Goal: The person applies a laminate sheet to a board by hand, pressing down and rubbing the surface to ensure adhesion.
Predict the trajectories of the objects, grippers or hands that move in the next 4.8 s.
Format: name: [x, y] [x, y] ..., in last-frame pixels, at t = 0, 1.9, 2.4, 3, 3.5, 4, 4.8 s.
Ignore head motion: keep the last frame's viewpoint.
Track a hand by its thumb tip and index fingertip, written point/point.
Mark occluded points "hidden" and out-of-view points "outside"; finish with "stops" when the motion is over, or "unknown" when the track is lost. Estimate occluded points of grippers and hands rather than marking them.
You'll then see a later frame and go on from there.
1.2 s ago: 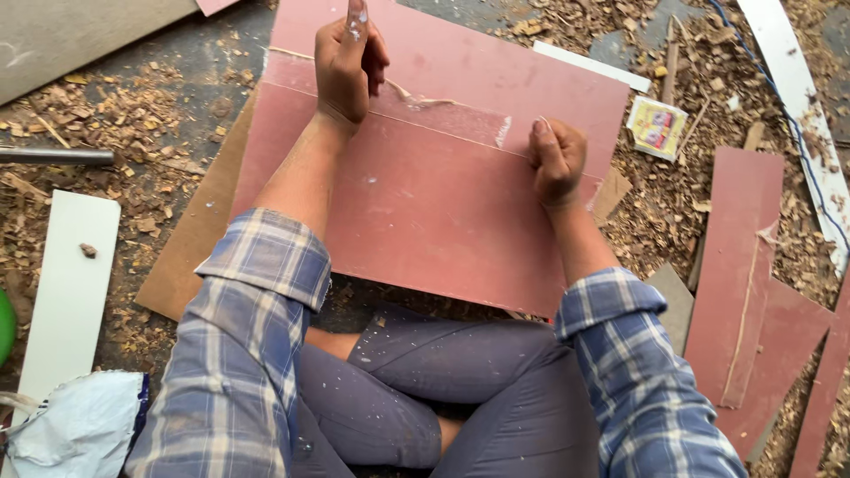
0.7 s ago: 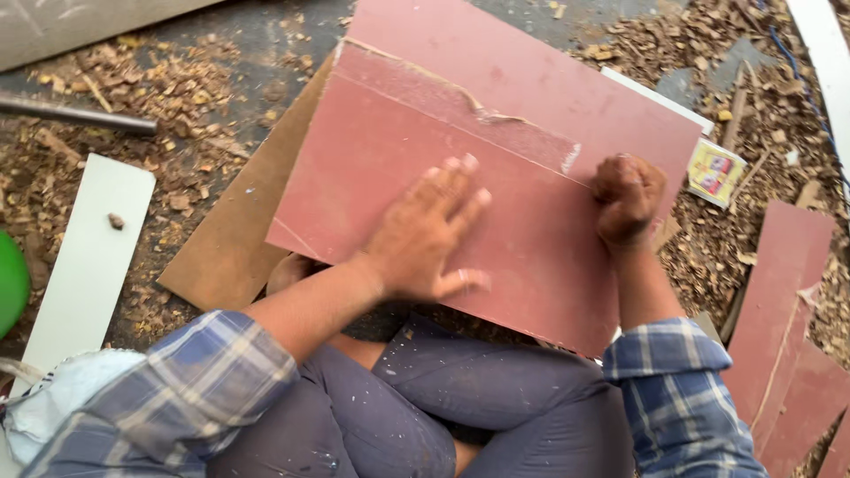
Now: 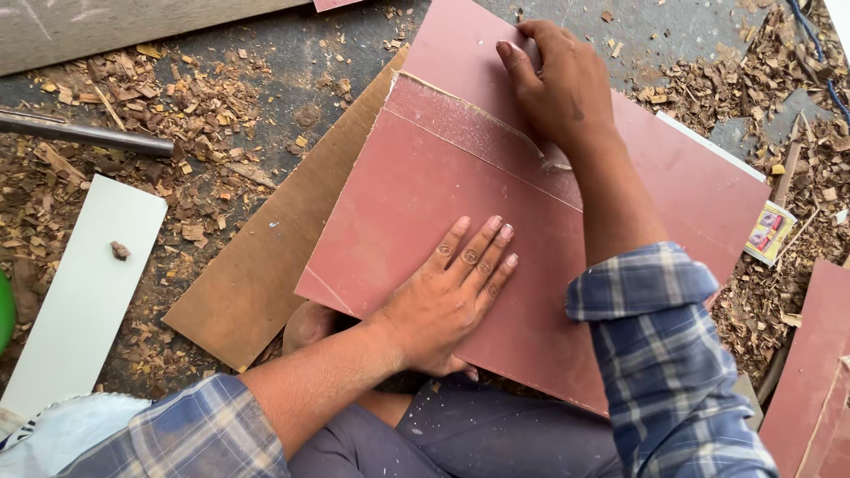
narrower red laminate sheet with tape strip: [578, 157] hidden hidden [620, 351] [620, 351] [592, 152] [629, 168]
left hand: [466, 376]/[508, 252] [508, 260]/[512, 211] unknown

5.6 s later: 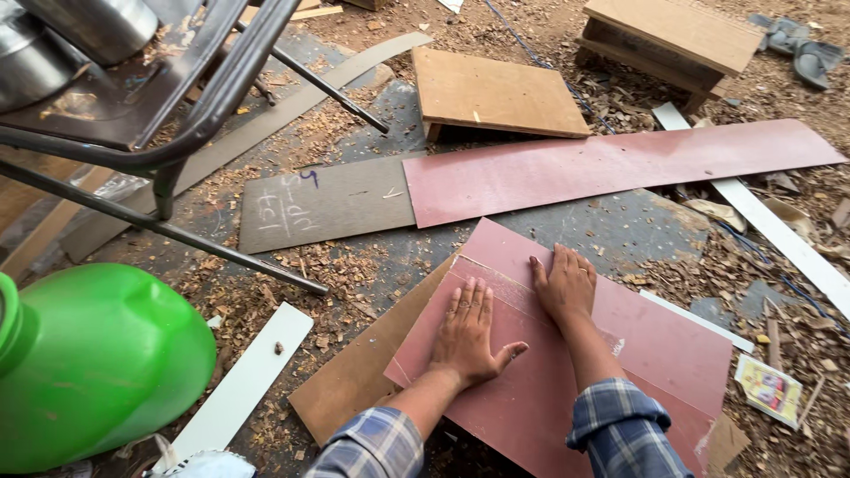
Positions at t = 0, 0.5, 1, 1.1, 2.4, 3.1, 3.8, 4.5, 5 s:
narrower red laminate sheet with tape strip: [591, 316] [596, 313] [594, 313] [596, 313] [560, 313] [555, 312] stops
left hand: [523, 344]/[481, 285] [519, 337]/[484, 285] [517, 334]/[484, 284] [516, 331]/[484, 282] [508, 351]/[478, 296] [509, 353]/[474, 296] [507, 357]/[471, 300] [503, 350]/[469, 298] [452, 300]/[424, 282]
right hand: [535, 259]/[561, 241] [535, 257]/[560, 247] [534, 255]/[560, 246] [534, 255]/[560, 246] [535, 257]/[551, 248] [505, 270]/[529, 260] [512, 309]/[518, 302] [501, 260]/[526, 257] [489, 262]/[522, 261]

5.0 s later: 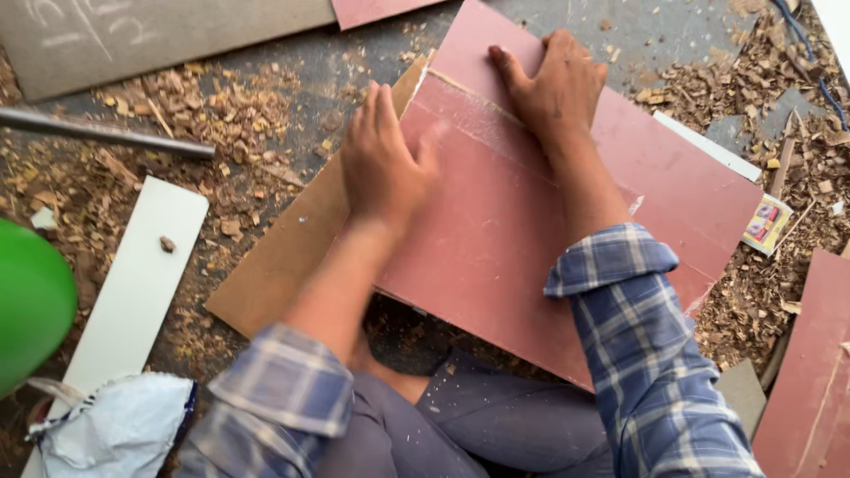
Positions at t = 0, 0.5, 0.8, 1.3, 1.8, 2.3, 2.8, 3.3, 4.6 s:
narrower red laminate sheet with tape strip: [591, 146] [568, 142] [571, 140] [578, 117] [812, 140] outside [708, 115] [576, 123] [793, 386]
left hand: [441, 130]/[392, 95] [439, 124]/[406, 113] [437, 121]/[403, 74] [436, 121]/[406, 77] [422, 115]/[397, 79] [437, 117]/[412, 90] [413, 102]/[408, 96] [411, 108]/[401, 101] [403, 138]/[382, 146]
right hand: [497, 50]/[547, 48] [503, 46]/[551, 45] [504, 47]/[548, 44] [520, 41]/[568, 36] [733, 6]/[778, 2] outside [684, 5]/[715, 12] [544, 37]/[579, 23] [678, 300]/[727, 298]

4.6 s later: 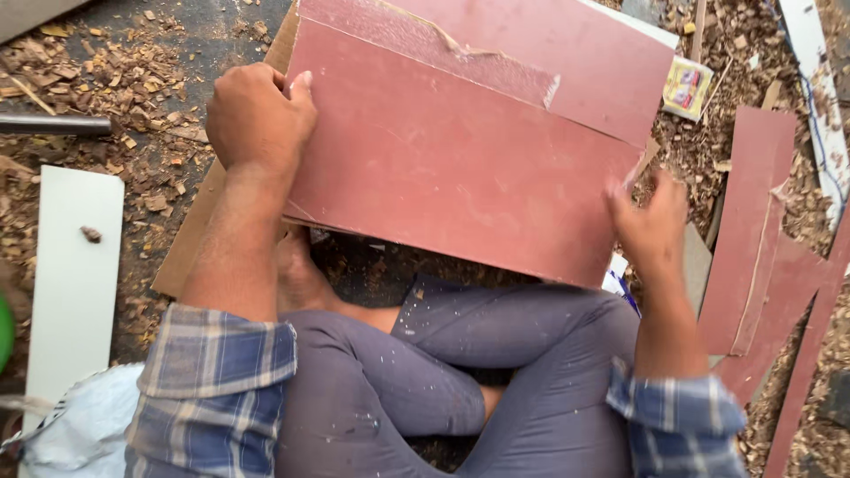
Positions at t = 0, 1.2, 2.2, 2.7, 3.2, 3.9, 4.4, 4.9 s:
wider red laminate sheet: [452, 159] [484, 175] [159, 329] [85, 470] [605, 189] [772, 150] [445, 130] [446, 151]
left hand: [304, 81]/[286, 96] [328, 95]/[316, 108] outside outside outside outside/[614, 473] [482, 284]/[369, 213] [437, 235]/[428, 250]
right hand: [610, 182]/[652, 168] [634, 224]/[643, 226] [546, 241]/[548, 198] [529, 314]/[547, 252] outside/[636, 90] outside/[831, 49] [529, 145]/[531, 25] [441, 158]/[449, 70]

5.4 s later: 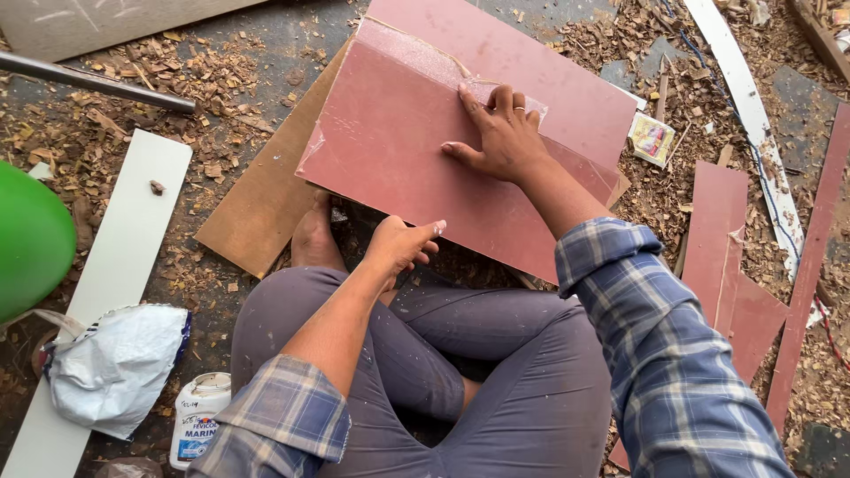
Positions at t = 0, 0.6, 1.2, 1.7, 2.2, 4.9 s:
narrower red laminate sheet with tape strip: [502, 73] [502, 73] [502, 73] [502, 73] [502, 73] [466, 72]
wider red laminate sheet: [458, 159] [463, 167] [461, 167] [459, 166] [454, 169] [427, 168]
left hand: [440, 225]/[429, 241] [338, 125]/[312, 119] [359, 120]/[329, 124] [354, 123]/[324, 127] [354, 126]/[328, 129] [434, 145]/[381, 98]
right hand: [446, 150]/[465, 90] [598, 203]/[646, 194] [589, 207]/[616, 191] [585, 203]/[611, 189] [582, 204]/[607, 192] [439, 50]/[454, 34]

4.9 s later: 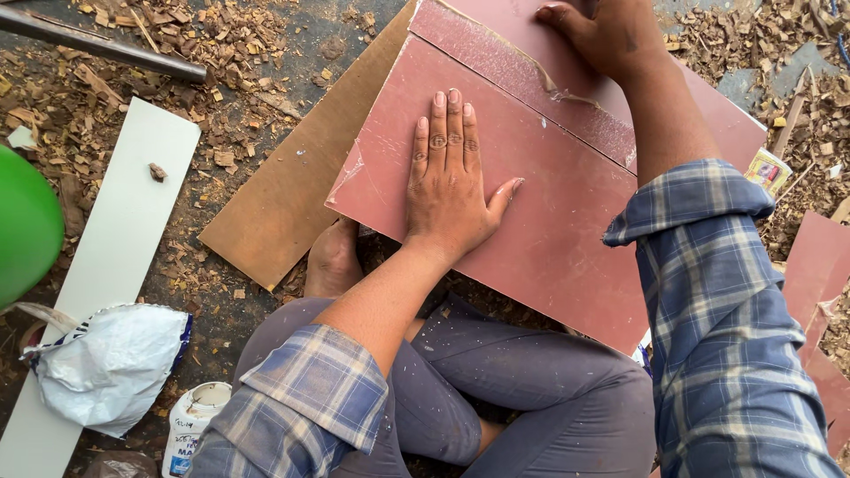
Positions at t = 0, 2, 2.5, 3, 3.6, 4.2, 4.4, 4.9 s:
narrower red laminate sheet with tape strip: [584, 77] [550, 87] hidden hidden [591, 86] [574, 100] [599, 90] [601, 98]
left hand: [516, 181]/[460, 104] [498, 155]/[489, 95] [586, 219]/[542, 132] [584, 224]/[543, 134] [586, 220]/[544, 129] [690, 118]/[673, 97] [705, 101]/[692, 86] [701, 109]/[690, 93]
right hand: [552, 20]/outside [632, 85]/[653, 67] unknown

